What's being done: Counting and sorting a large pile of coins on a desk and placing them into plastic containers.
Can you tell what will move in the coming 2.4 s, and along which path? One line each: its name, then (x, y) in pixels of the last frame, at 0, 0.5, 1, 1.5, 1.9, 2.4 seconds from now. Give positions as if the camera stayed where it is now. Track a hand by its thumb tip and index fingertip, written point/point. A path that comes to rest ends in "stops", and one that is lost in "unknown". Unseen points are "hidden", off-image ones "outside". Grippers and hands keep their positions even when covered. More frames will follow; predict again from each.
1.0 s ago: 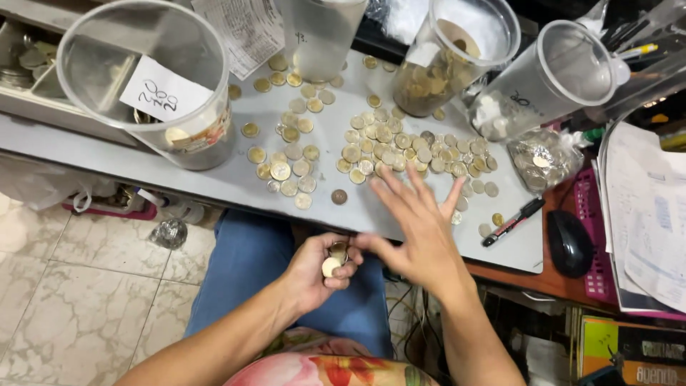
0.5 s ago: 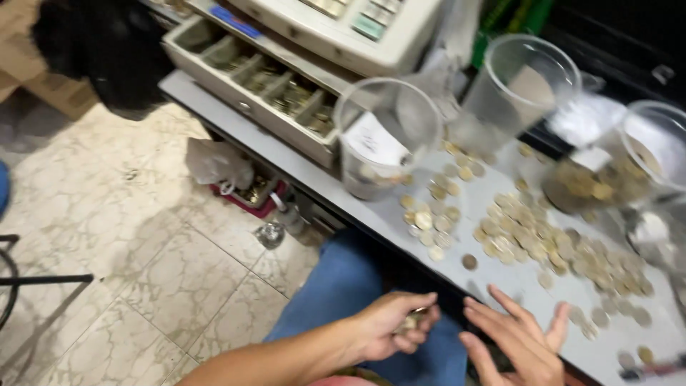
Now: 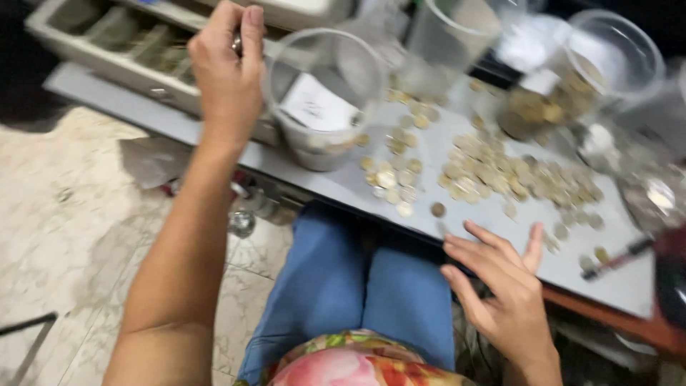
small group of silver and gold coins: (398, 196) (398, 196) (398, 196) (383, 210) (375, 197) hidden
left hand: (252, 7)/(258, 36) (305, 196)/(319, 204) (368, 228)/(377, 239) (369, 231)/(365, 246) (350, 217)/(363, 217) unknown
right hand: (445, 271)/(442, 257) (415, 259)/(417, 226) (388, 244)/(395, 196) (379, 259)/(372, 224) (361, 244)/(355, 216) (401, 223)/(420, 179)

